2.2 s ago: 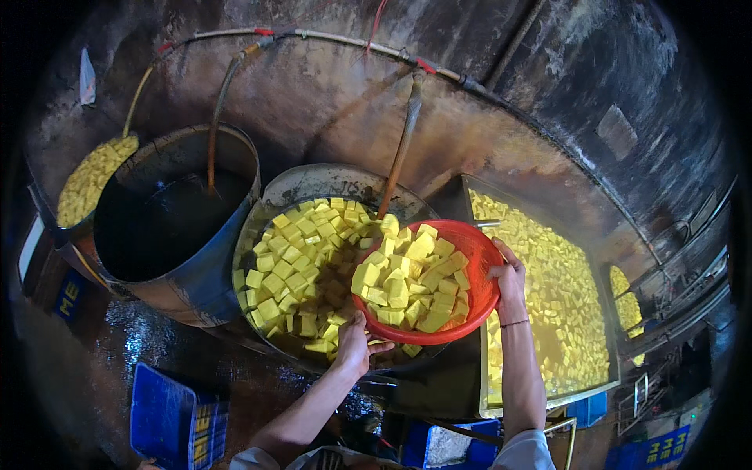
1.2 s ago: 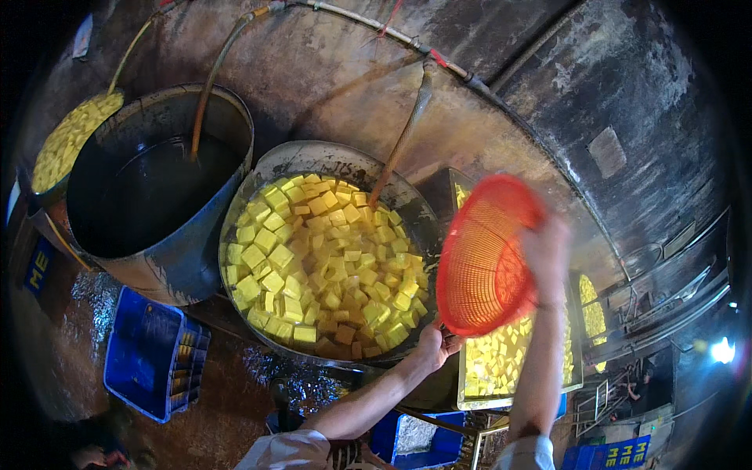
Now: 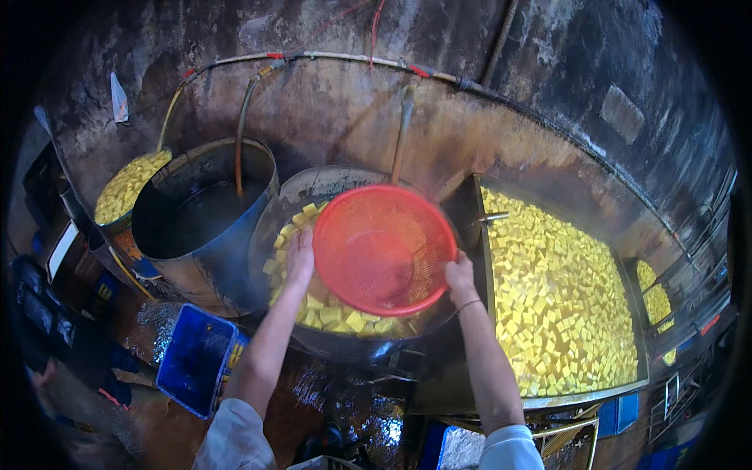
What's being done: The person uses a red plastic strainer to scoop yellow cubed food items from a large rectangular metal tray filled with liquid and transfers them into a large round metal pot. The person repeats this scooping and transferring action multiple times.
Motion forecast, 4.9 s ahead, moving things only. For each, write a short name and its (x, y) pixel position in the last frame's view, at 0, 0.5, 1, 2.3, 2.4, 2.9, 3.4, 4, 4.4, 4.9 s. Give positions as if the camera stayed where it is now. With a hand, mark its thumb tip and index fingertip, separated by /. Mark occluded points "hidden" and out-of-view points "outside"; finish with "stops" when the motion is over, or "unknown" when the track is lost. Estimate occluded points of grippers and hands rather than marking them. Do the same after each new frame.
red plastic strainer: (384, 249) (375, 277) (382, 271) (608, 298) (598, 300) (583, 329) (565, 356) (554, 345) (556, 335) (551, 329)
left hand: (311, 234)/(302, 227) (323, 255)/(317, 244) (334, 254)/(325, 245) (443, 281)/(451, 249) (440, 281)/(446, 249) (446, 284)/(450, 252) (463, 291)/(470, 272) (454, 289)/(458, 272) (446, 287)/(450, 273) (448, 283)/(454, 271)
right hand: (442, 263)/(446, 250) (428, 287)/(442, 272) (438, 276)/(445, 264) (602, 316)/(612, 298) (593, 320)/(601, 300) (573, 347)/(590, 332) (564, 362)/(578, 358) (567, 342)/(568, 347) (572, 330)/(577, 322) (566, 331)/(572, 326)

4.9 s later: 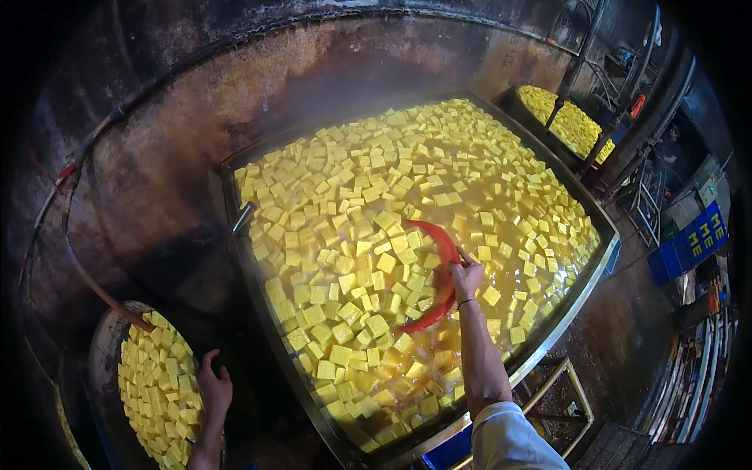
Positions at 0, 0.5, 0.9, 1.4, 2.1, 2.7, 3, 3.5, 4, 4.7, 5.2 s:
red plastic strainer: (428, 275) (424, 281) (469, 294) (458, 300) (442, 297) (437, 298) (450, 311) (258, 387) (183, 450) (192, 416) (189, 409)
left hand: (221, 370)/(216, 353) (220, 370)/(213, 353) (221, 370)/(214, 354) (219, 370)/(214, 353) (232, 366)/(213, 346) (392, 320)/(390, 322) (405, 342)/(397, 334) (223, 461)/(215, 428) outside (200, 452)/(195, 439) (158, 411)/(172, 421)
right hand: (452, 264)/(459, 249) (468, 283)/(478, 268) (512, 272)/(512, 252) (468, 278)/(471, 262) (478, 293)/(487, 278) (485, 307)/(486, 295) (501, 320)/(503, 294) (423, 365)/(404, 296) (246, 331)/(201, 280) (175, 364)/(173, 355) (243, 345)/(225, 324)

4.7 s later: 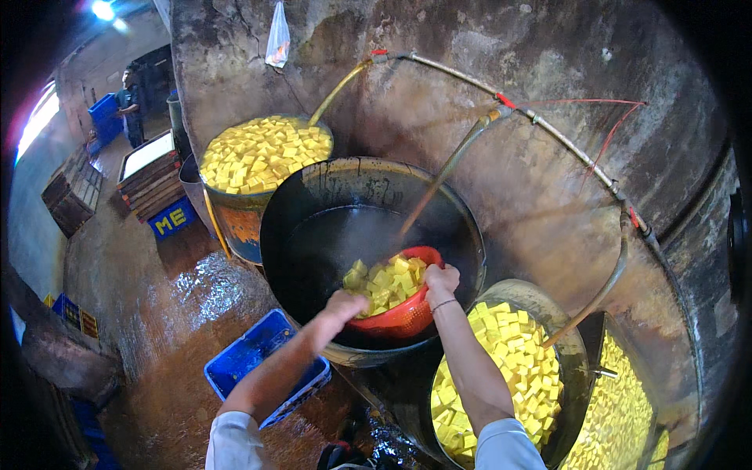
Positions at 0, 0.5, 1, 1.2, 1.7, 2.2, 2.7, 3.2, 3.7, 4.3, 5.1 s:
red plastic strainer: (396, 294) (375, 282) (372, 256) (421, 205) (600, 310) (615, 411) (613, 412) (585, 438) (551, 464) (522, 463) (527, 443)
left hand: (375, 307)/(373, 298) (365, 252)/(350, 263) (317, 228)/(325, 242) (358, 186)/(372, 189) (536, 362)/(551, 354) (439, 319)/(451, 287) (443, 306)/(458, 280) (437, 307)/(455, 277) (440, 316)/(458, 284) (448, 324)/(463, 289) (438, 310)/(459, 281)
right hand: (434, 272)/(437, 267) (511, 334)/(516, 317) (527, 418)/(529, 411) (538, 404)/(542, 395) (572, 365)/(581, 363) (619, 441)/(639, 428) (599, 421)/(613, 407) (573, 452)/(588, 438) (540, 464)/(561, 465) (529, 453)/(543, 457) (548, 449)/(558, 446)

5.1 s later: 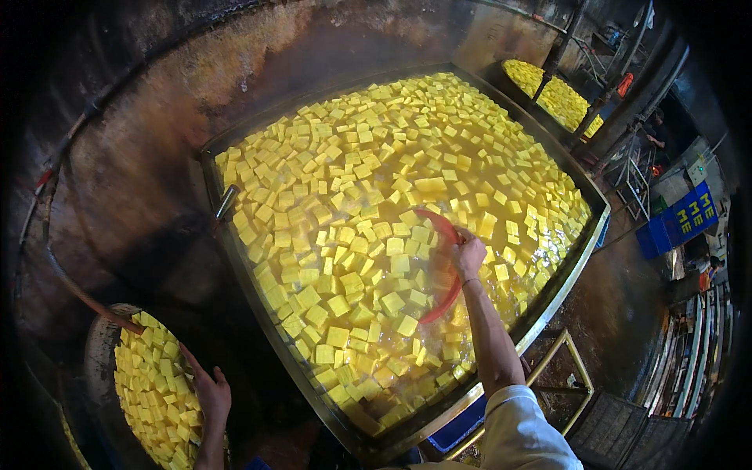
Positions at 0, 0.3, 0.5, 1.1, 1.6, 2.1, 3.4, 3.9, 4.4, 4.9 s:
red plastic strainer: (431, 267) (427, 262) (425, 262) (424, 267) (445, 268) (408, 295) (98, 438) (118, 427) (132, 430) hidden
left hand: (212, 371)/(178, 345) (210, 371)/(177, 345) (212, 369)/(178, 344) (355, 318)/(341, 304) (406, 288)/(398, 288) (358, 359)/(347, 339) (106, 463)/(115, 465) (114, 427)/(123, 432) (111, 442)/(126, 449) unknown
right hand: (453, 244)/(457, 228) (454, 243)/(458, 229) (454, 249)/(462, 233) (472, 270)/(480, 254) (490, 277)/(492, 259) (493, 296)/(489, 263) (82, 402)/(79, 397) (90, 410)/(82, 395) (209, 436)/(208, 423) (126, 441)/(116, 424)

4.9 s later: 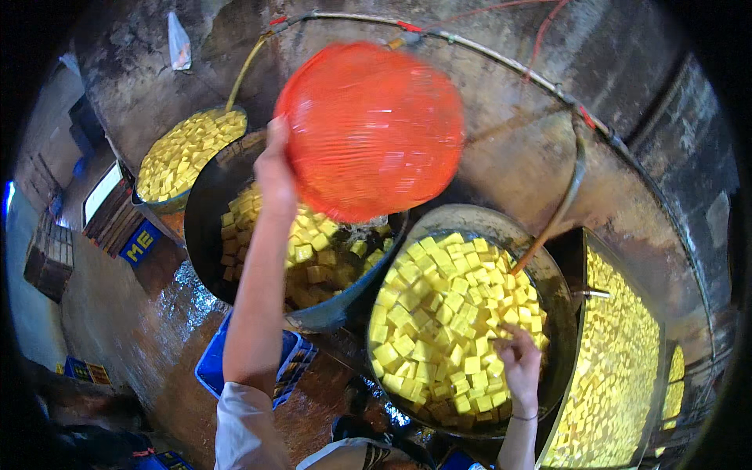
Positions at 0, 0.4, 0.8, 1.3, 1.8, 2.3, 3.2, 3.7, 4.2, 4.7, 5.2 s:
red plastic strainer: (369, 132) (616, 288) (628, 376) (635, 382) (615, 378) (595, 402) (574, 397) (582, 393) (577, 386) (574, 387) (582, 396)
left hand: (278, 131)/(298, 126) (576, 357)/(589, 342) (535, 338)/(542, 309) (528, 332)/(541, 306) (530, 336)/(550, 304) (527, 338)/(536, 307) (532, 339)/(540, 308) (524, 333)/(538, 304) (525, 332)/(542, 304) (560, 375)/(566, 360) (569, 391)/(567, 388)
right hand: (501, 345)/(506, 327) (599, 337)/(603, 329) (622, 407)/(630, 404) (624, 388)/(639, 382) (603, 383)/(618, 379) (584, 406)/(600, 401) (584, 392)/(583, 395) (593, 392)/(601, 386) (588, 395)/(594, 392) (583, 406)/(589, 404) (584, 419)/(590, 412)

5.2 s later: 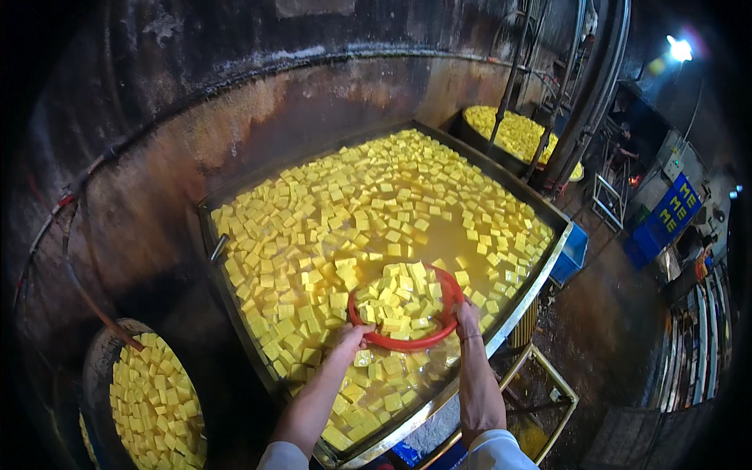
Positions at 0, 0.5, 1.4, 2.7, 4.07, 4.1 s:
red plastic strainer: (405, 307) (355, 320) hidden (110, 442) (101, 447) (102, 445)
left hand: (372, 330)/(369, 329) (316, 370)/(308, 355) unknown
right hand: (454, 308)/(453, 294) (432, 326)/(430, 289) (55, 378)/(51, 362) (117, 408)/(116, 397) (102, 421)/(103, 414) (104, 418)/(104, 411)

